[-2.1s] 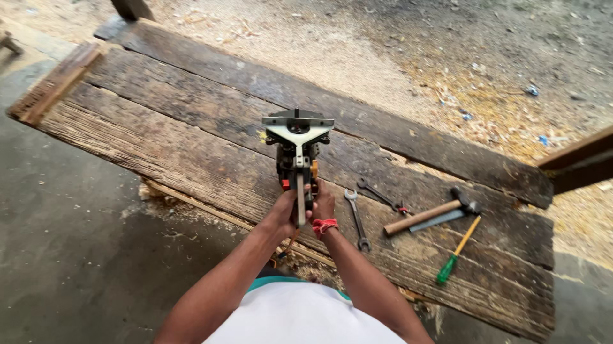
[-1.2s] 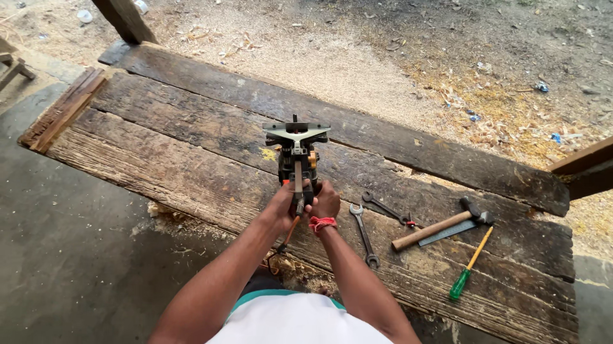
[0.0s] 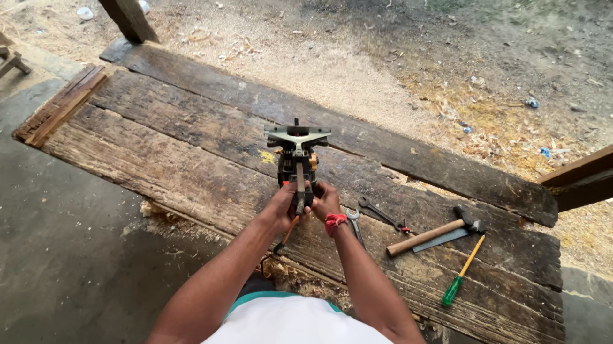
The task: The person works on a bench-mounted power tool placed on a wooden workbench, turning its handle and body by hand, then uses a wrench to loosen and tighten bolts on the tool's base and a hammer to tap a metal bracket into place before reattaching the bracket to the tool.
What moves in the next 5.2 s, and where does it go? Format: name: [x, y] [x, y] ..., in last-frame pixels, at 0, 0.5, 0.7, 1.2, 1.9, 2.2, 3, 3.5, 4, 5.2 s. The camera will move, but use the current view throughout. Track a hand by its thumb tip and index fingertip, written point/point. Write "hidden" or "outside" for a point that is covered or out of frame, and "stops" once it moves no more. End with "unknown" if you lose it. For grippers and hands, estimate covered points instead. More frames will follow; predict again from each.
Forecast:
left hand: [306, 181]/[308, 189] [306, 175]/[310, 187] [305, 176]/[311, 187] [305, 171]/[314, 180] [309, 183]/[318, 186] [311, 179]/[322, 185] [313, 172]/[317, 179] [315, 164]/[317, 172] [314, 169]/[319, 178] [315, 172]/[319, 179]
right hand: [304, 192]/[307, 190] [307, 191]/[304, 185] [311, 193]/[312, 181] [329, 174]/[306, 181] [320, 178]/[316, 173] [320, 181]/[320, 182] [309, 179]/[309, 179] [318, 178]/[322, 177] [313, 177]/[310, 177] [314, 175]/[315, 176]

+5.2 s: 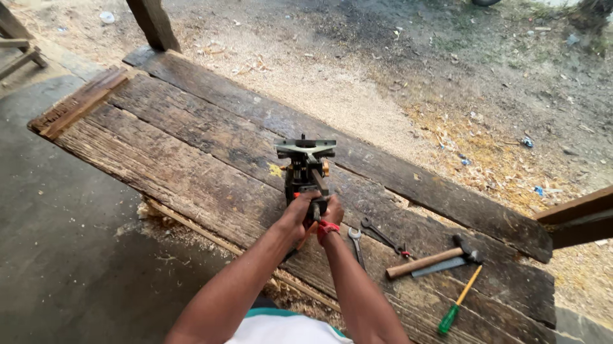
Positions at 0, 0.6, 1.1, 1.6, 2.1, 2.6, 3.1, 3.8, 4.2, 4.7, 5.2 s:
left hand: [321, 188]/[324, 195] [329, 183]/[329, 192] [334, 177]/[335, 186] [337, 182]/[339, 190] [336, 180]/[339, 187] [336, 185]/[339, 193] [336, 182]/[339, 189] [336, 184]/[337, 193] [336, 182]/[336, 190] [336, 185]/[341, 191] [338, 185]/[342, 195]
right hand: [318, 191]/[319, 192] [324, 184]/[321, 193] [338, 178]/[327, 182] [345, 177]/[332, 184] [339, 176]/[330, 181] [342, 179]/[329, 184] [344, 178]/[336, 181] [341, 184]/[330, 190] [344, 184]/[332, 191] stops

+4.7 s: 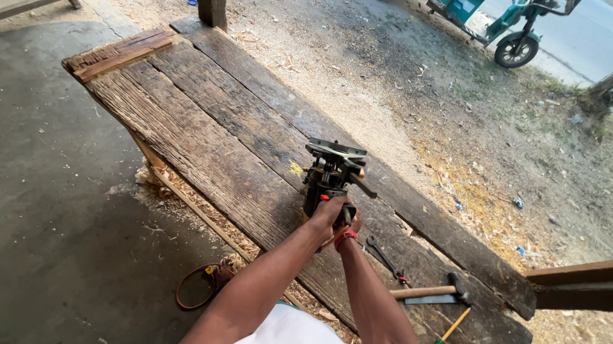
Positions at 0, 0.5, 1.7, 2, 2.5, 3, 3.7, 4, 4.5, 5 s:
right hand: [358, 199]/[343, 199] [359, 200]/[342, 199] [351, 191]/[340, 196] [340, 196]/[336, 203] [333, 199]/[332, 205] [333, 198]/[331, 204] [334, 195]/[329, 200] [338, 195]/[334, 196] [350, 196]/[337, 203] [331, 202]/[335, 201]

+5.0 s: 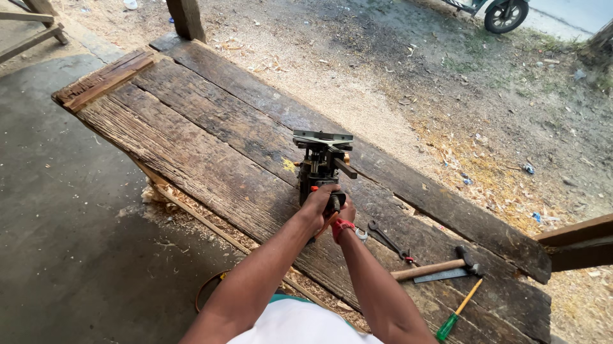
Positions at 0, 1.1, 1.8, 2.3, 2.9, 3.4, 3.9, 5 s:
right hand: [329, 193]/[334, 192] [344, 181]/[337, 184] [341, 185]/[333, 191] [342, 185]/[337, 192] [347, 182]/[342, 191] [347, 184]/[341, 194] [348, 186]/[338, 192] [352, 182]/[342, 188]

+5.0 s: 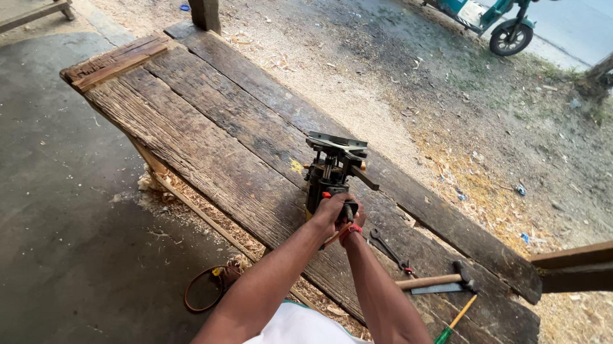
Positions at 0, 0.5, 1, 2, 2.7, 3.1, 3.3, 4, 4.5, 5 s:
black and yellow power router with metal guide fence: [330, 177] [330, 184] [328, 198] [318, 218] [319, 215] [317, 212] stops
left hand: [351, 193]/[353, 201] [348, 205]/[348, 213] [335, 239]/[331, 249] [313, 274]/[314, 278] [336, 224]/[322, 183] [329, 218]/[317, 182] [330, 216]/[317, 182] stops
right hand: [357, 188]/[346, 193] [351, 194]/[341, 199] [333, 227]/[326, 224] [335, 243]/[327, 245] [346, 236]/[337, 226] [317, 244]/[322, 234] [325, 251]/[327, 233] [331, 241]/[324, 237] [334, 243]/[330, 232] [332, 247]/[327, 236]

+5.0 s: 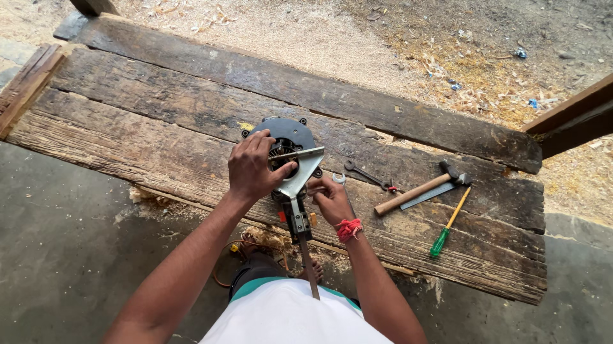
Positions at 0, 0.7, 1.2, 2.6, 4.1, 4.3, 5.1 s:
black and yellow power router with metal guide fence: [286, 164] [287, 166] [289, 166] [301, 175] [344, 180] [347, 180] [340, 175]
left hand: [295, 165]/[271, 140] [295, 165]/[272, 142] [297, 164]/[274, 142] [278, 138]/[288, 149] [374, 138]/[339, 123] [371, 138]/[337, 125] [371, 132]/[333, 119]
right hand: [315, 194]/[306, 186] [312, 190]/[307, 187] [317, 191]/[309, 182] [321, 134]/[326, 149] [377, 148]/[377, 146] [387, 132]/[389, 147] [374, 143]/[373, 129]

